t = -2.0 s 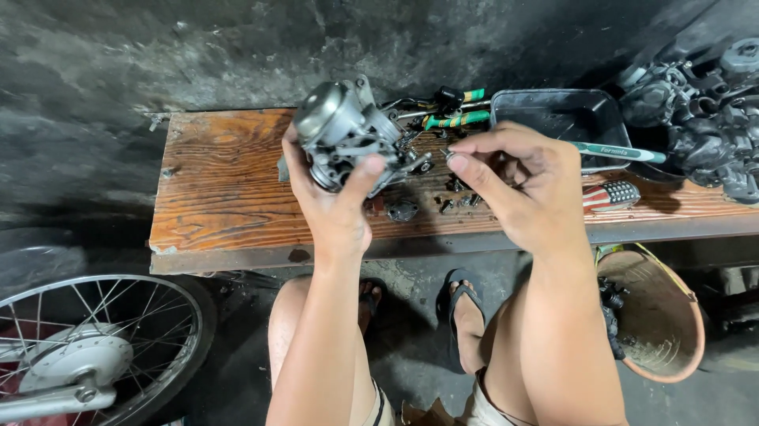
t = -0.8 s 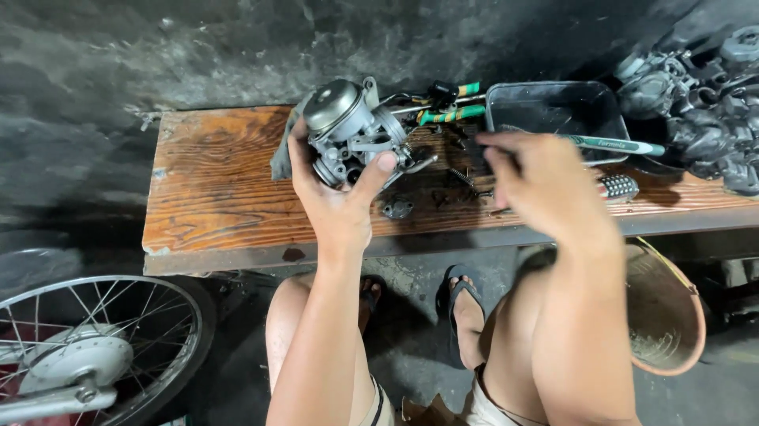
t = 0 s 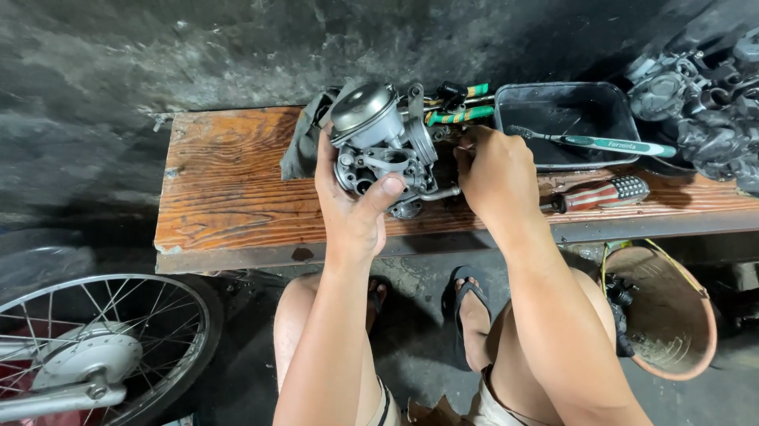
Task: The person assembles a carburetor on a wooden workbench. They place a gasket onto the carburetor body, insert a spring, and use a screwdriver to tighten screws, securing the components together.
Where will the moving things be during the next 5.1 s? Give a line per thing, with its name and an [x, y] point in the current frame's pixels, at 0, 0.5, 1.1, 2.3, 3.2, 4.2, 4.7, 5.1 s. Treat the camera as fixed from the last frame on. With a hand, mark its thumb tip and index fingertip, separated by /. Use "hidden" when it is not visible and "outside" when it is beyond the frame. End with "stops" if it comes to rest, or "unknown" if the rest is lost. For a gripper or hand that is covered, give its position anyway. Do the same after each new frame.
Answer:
silver carburetor with domed cap: [379, 147] [378, 142] [378, 137] [400, 142] [409, 144] [393, 125] [371, 133] [340, 141]
screwdriver with stars-and-stripes handle: [586, 195] [586, 195] [586, 195] [586, 195] [586, 195] [595, 200] [581, 176] [490, 200]
left hand: [409, 181]/[352, 117] [409, 174]/[350, 114] [410, 173]/[354, 113] [444, 184]/[375, 108] [452, 178]/[381, 112] [438, 162]/[354, 98] [428, 158]/[331, 107] [395, 168]/[292, 119]
right hand: [467, 151]/[469, 147] [470, 150]/[471, 137] [491, 149]/[477, 127] [450, 172]/[444, 158] [451, 170]/[465, 132] [592, 215]/[597, 186] [577, 196]/[576, 159] [497, 215]/[496, 172]

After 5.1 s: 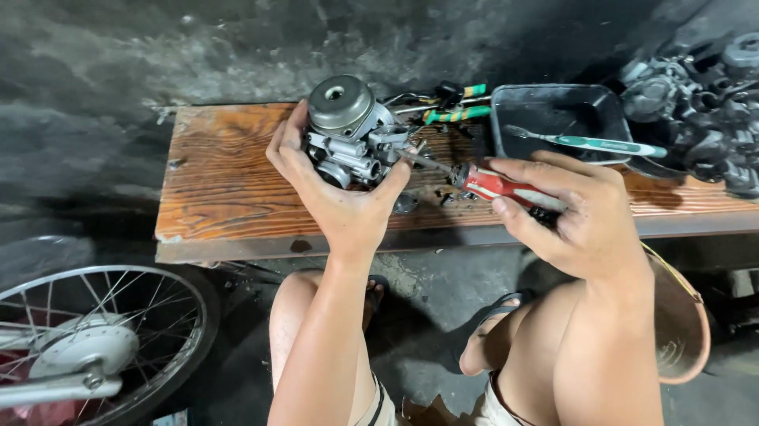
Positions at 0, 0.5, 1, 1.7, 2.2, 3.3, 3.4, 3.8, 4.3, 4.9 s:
silver carburetor with domed cap: [351, 135] [320, 139] [313, 142] [330, 139] [343, 135] [345, 136] [343, 136] stops
screwdriver with stars-and-stripes handle: [495, 187] [448, 178] [442, 180] [461, 163] [474, 151] stops
left hand: [402, 162]/[307, 112] [371, 162]/[271, 117] [360, 164]/[265, 117] [375, 159]/[286, 113] [387, 152]/[302, 107] [390, 151]/[304, 107] [387, 150]/[304, 106] [388, 152]/[304, 108] stops
right hand: [500, 209]/[500, 167] [465, 199]/[460, 158] [453, 191]/[450, 154] [486, 187]/[483, 144] [532, 138]/[529, 122] [562, 124]/[536, 112] [543, 167]/[536, 109] [555, 132]/[537, 110] [542, 152]/[534, 119] [541, 152]/[527, 128]

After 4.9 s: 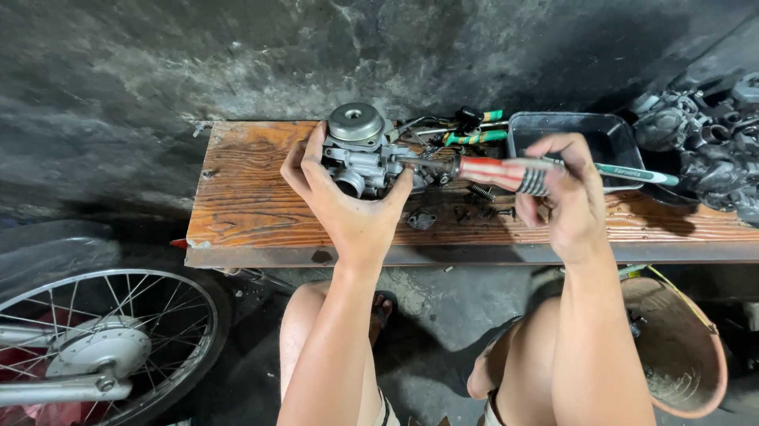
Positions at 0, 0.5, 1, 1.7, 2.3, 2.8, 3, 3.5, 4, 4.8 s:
right hand: [552, 175]/[539, 152] [548, 181]/[540, 145] [556, 184]/[550, 145] [567, 154]/[539, 162] [547, 185]/[546, 154] [537, 186]/[526, 165] [555, 169]/[539, 180] [553, 180]/[535, 167] [559, 169]/[549, 178] [558, 174]/[546, 165]

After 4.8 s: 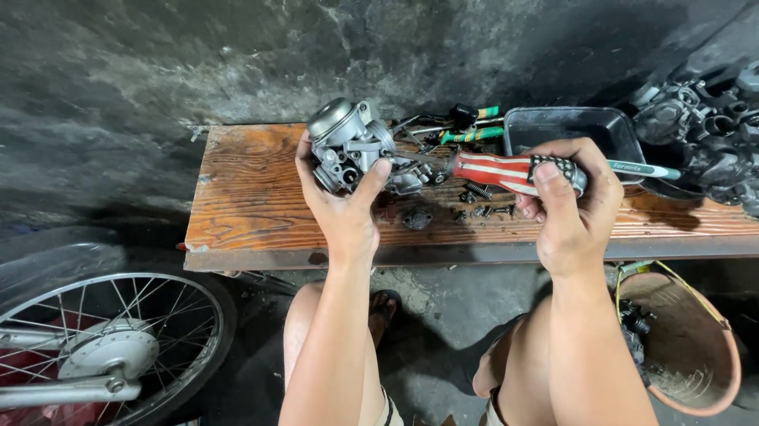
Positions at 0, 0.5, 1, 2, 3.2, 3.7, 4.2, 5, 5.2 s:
left hand: [385, 171]/[316, 132] [396, 167]/[302, 134] [392, 164]/[300, 136] [393, 164]/[298, 137] [403, 164]/[315, 135] [406, 165]/[320, 132] stops
right hand: [549, 170]/[538, 161] [537, 172]/[543, 159] [554, 164]/[535, 165] [538, 184]/[540, 147] [558, 159]/[530, 169] [573, 146]/[534, 162] [560, 163]/[543, 159] [560, 159]/[557, 138] [536, 181]/[540, 151]

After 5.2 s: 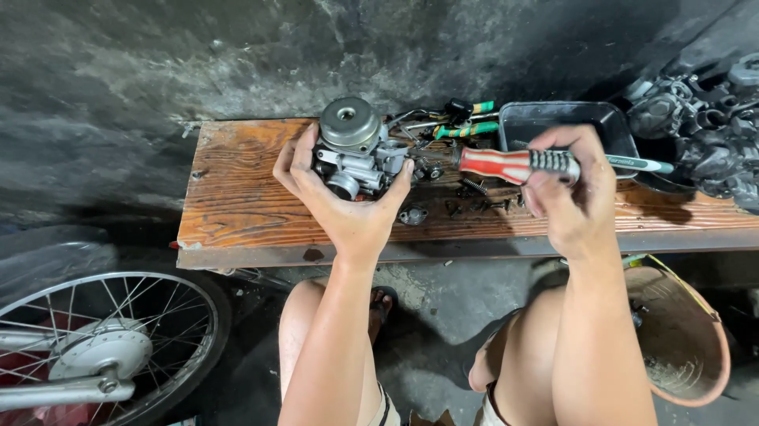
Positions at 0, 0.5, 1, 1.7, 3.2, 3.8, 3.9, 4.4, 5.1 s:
silver carburetor with domed cap: [357, 149] [359, 150] [358, 150] [360, 149] [378, 150] [416, 183] [432, 199] [471, 219] [467, 217]
screwdriver with stars-and-stripes handle: [490, 163] [490, 162] [487, 166] [488, 162] [520, 151] [546, 142] [554, 143] [564, 151] [563, 148]
left hand: [404, 162]/[317, 129] [406, 163]/[318, 130] [402, 162]/[318, 129] [404, 162]/[320, 131] [412, 190]/[346, 120] [435, 238]/[413, 136] [450, 257]/[441, 154] [473, 275]/[483, 159] [471, 270]/[470, 148]
right hand: [534, 176]/[539, 146] [550, 179]/[547, 141] [554, 157]/[540, 135] [552, 172]/[541, 140] [552, 147]/[557, 140] [610, 137]/[595, 136] [623, 139]/[606, 139] [640, 138]/[606, 140] [643, 140]/[610, 139]

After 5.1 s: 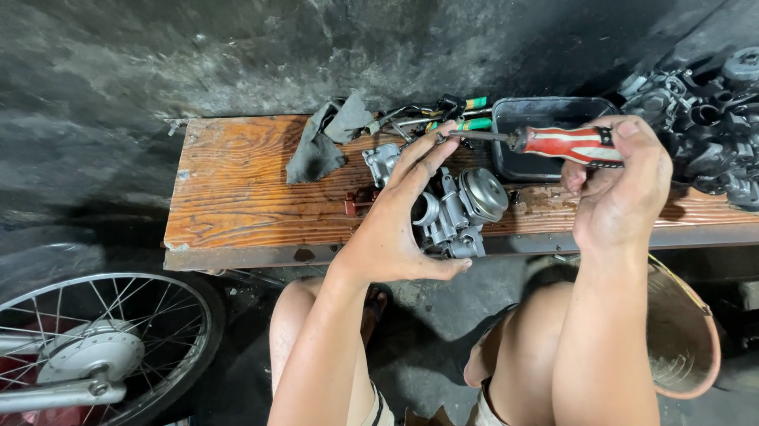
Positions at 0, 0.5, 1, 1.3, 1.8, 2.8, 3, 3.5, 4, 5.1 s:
silver carburetor with domed cap: [458, 213] [462, 214] [459, 213] [459, 212] [459, 211] [448, 201] [447, 200] [448, 201] [449, 206] [410, 210]
screwdriver with stars-and-stripes handle: [554, 142] [561, 146] [550, 151] [548, 150] [547, 148] [534, 145] [532, 143] [519, 150] [535, 132] [557, 185]
small metal screw: [442, 137] [447, 138] [439, 136] [438, 135] [437, 133] [424, 124] [423, 122] [421, 121] hidden hidden
left hand: [462, 266]/[459, 143] [467, 266]/[462, 141] [466, 264]/[455, 136] [465, 263]/[455, 139] [464, 264]/[444, 157] [455, 261]/[423, 112] [455, 262]/[421, 111] [456, 264]/[421, 110] [455, 261]/[414, 114] [406, 267]/[422, 176]
right hand: [633, 133]/[600, 132] [638, 140]/[611, 134] [629, 146]/[607, 139] [628, 148]/[608, 137] [627, 148]/[606, 137] [612, 149]/[597, 136] [611, 148]/[594, 135] [575, 171]/[582, 140] [601, 140]/[590, 122] [624, 174]/[601, 158]

